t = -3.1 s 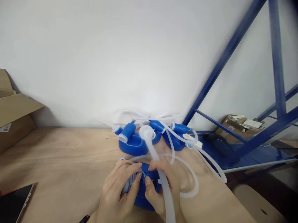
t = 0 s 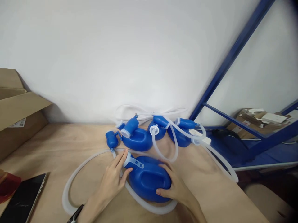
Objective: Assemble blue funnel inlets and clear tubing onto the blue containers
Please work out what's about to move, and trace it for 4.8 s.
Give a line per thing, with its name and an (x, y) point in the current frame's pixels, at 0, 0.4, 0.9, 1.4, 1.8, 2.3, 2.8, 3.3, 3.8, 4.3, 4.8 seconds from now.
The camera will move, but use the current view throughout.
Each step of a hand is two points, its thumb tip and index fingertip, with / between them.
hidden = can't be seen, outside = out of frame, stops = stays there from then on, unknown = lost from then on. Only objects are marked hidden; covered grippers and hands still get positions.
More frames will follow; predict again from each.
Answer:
blue plastic container: (149, 179) (150, 182) (150, 195) (147, 190) (146, 187) (149, 189) (150, 190) (146, 194) (146, 191) (133, 199) (137, 197)
blue funnel inlet: (112, 139) (112, 139) (112, 139) (112, 139) (112, 139) (112, 139) (112, 139) (112, 139) (106, 134) (145, 156) (110, 147)
clear tubing with white cap: (71, 181) (50, 203) outside (58, 201) (66, 187) (65, 190) (62, 194) (82, 186) (82, 186) (82, 186) (88, 190)
left hand: (130, 166)/(129, 149) (130, 163)/(131, 149) (129, 170)/(119, 155) (129, 166)/(123, 156) (129, 165)/(125, 155) (132, 159)/(128, 149) (130, 161)/(127, 149) (110, 140)/(106, 139) (106, 134)/(101, 128) (127, 158)/(137, 146) (108, 157)/(110, 147)
right hand: (156, 192)/(156, 167) (157, 189)/(157, 164) (147, 172)/(144, 151) (123, 179)/(118, 153) (128, 167)/(122, 150) (132, 167)/(127, 151) (133, 165)/(128, 151) (157, 204)/(155, 176) (153, 208)/(154, 175) (140, 215)/(147, 174) (143, 213)/(151, 179)

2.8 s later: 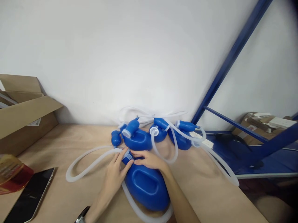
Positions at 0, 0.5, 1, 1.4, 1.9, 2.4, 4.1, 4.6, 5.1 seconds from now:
blue plastic container: (147, 186) (143, 190) (143, 188) (131, 194) (135, 193) (135, 194) (131, 194) (110, 174) (87, 140)
blue funnel inlet: (116, 138) (116, 138) (108, 134) (143, 154) (111, 145) (116, 155) hidden (106, 149) (79, 123)
clear tubing with white cap: (70, 178) (85, 174) (85, 174) (85, 174) (90, 183) (91, 168) (78, 161) (101, 125) (103, 184)
left hand: (129, 159)/(127, 148) (112, 139)/(108, 139) (109, 134)/(105, 128) (127, 155)/(136, 145) (109, 154)/(111, 146) (98, 155)/(100, 157) unknown
right hand: (132, 163)/(128, 150) (154, 202)/(153, 174) (150, 206)/(153, 174) (137, 212)/(145, 173) (140, 211)/(149, 178) (141, 211)/(150, 179) (132, 203)/(145, 179) (126, 178)/(125, 164) (138, 138)/(142, 128)

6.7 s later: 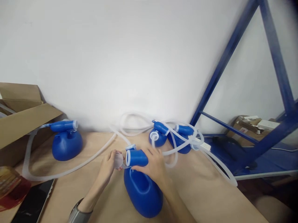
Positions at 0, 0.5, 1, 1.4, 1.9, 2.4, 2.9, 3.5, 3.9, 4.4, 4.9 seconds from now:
blue plastic container: (144, 192) (145, 193) (145, 195) (147, 197) (145, 195) (145, 196) (148, 188) (144, 176) (143, 171) stops
blue funnel inlet: (138, 159) (136, 160) (136, 164) (137, 166) (136, 167) (131, 174) (136, 193) (140, 188) (140, 189) (141, 187) (142, 188)
clear tubing with white cap: (122, 126) (122, 126) (122, 126) (122, 126) (122, 126) (122, 126) (122, 126) (123, 127) (121, 132) (118, 132) (116, 133)
translucent round lid: (118, 160) (112, 172) stops
large white ring: (128, 159) (127, 160) (125, 163) (108, 172) hidden hidden hidden (95, 180) stops
left hand: (118, 149)/(123, 155) (113, 162)/(111, 157) (130, 168)/(124, 178) (113, 169)/(110, 177) (90, 196)/(101, 182) (97, 204)/(108, 192) (134, 164)/(137, 158) (134, 159)/(134, 162) (133, 144)/(131, 148) (119, 135)/(116, 140) (127, 143)/(124, 151)
right hand: (130, 166)/(137, 149) (132, 167)/(138, 149) (130, 173)/(135, 154) (133, 173)/(137, 155) (134, 173)/(137, 156) (133, 180)/(131, 165) (136, 206)/(136, 178) (137, 205)/(140, 170) (136, 202)/(140, 171) (136, 202)/(140, 171) (139, 204)/(140, 170)

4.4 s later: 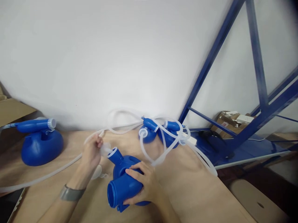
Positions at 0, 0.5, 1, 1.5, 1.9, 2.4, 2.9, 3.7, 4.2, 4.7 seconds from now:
blue plastic container: (129, 170) (129, 170) (129, 170) (129, 170) (129, 170) (129, 170) (129, 170) (129, 170) (137, 178) (134, 178)
blue funnel inlet: (125, 188) (126, 189) (129, 195) (127, 189) (111, 160) (98, 148) (96, 147) (102, 154) (76, 166) (46, 206)
small white ring: (112, 152) (112, 152) (109, 158) (96, 164) hidden hidden hidden hidden (103, 162) (103, 162)
left hand: (103, 133)/(100, 139) (113, 142)/(110, 150) (116, 152)/(105, 163) (104, 160)/(93, 169) (98, 158)/(103, 142) (104, 160)/(103, 143) (104, 157)/(102, 143) (109, 160)/(102, 146) (84, 157)/(78, 146) (63, 180)/(66, 177)
right hand: (121, 204)/(125, 171) (124, 205)/(126, 170) (128, 208)/(129, 173) (128, 202)/(129, 167) (112, 168)/(114, 147) (127, 146)/(128, 140) (129, 144)/(130, 146) (122, 154)/(130, 157) (128, 164)/(128, 151) (127, 166)/(127, 156)

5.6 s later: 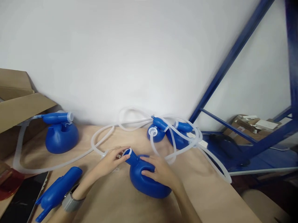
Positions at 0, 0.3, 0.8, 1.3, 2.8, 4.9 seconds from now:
blue plastic container: (148, 178) (149, 180) (152, 179) (151, 171) (151, 171) (145, 170)
blue funnel inlet: (60, 191) (60, 191) (60, 191) (69, 182) (108, 200) (69, 177)
large white ring: (90, 172) (90, 172) (90, 172) (90, 172) hidden (81, 163)
small white ring: (128, 152) (129, 157) (131, 158) (130, 143) stops
left hand: (130, 154)/(132, 149) (135, 163)/(138, 157) (139, 159)/(138, 139) (76, 184)/(72, 168) (103, 205)/(111, 185) (70, 179)/(67, 167)
right hand: (141, 171)/(140, 156) (142, 172)/(139, 160) (144, 172)/(140, 159) (128, 169)/(116, 162) (125, 220)/(122, 206) (143, 161)/(143, 151)

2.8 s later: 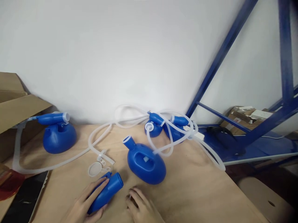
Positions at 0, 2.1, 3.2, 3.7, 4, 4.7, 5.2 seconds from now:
blue plastic container: (146, 164) (142, 164) (145, 170) (144, 171) (146, 171) (146, 173) (148, 173)
blue funnel inlet: (105, 193) (68, 175) (69, 173) stops
large white ring: hidden (79, 162) (84, 157) stops
left hand: (102, 198)/(109, 179) (68, 177)/(66, 166) (112, 134)/(112, 132) (125, 149)/(126, 142) (131, 151)/(128, 142) (131, 150)/(129, 141) (133, 147)/(134, 139)
right hand: (124, 211)/(121, 198) (140, 156)/(140, 146) (144, 165)/(142, 152) (147, 161)/(146, 154) (145, 162)/(147, 162) (146, 161)/(147, 160) (145, 157)/(145, 159)

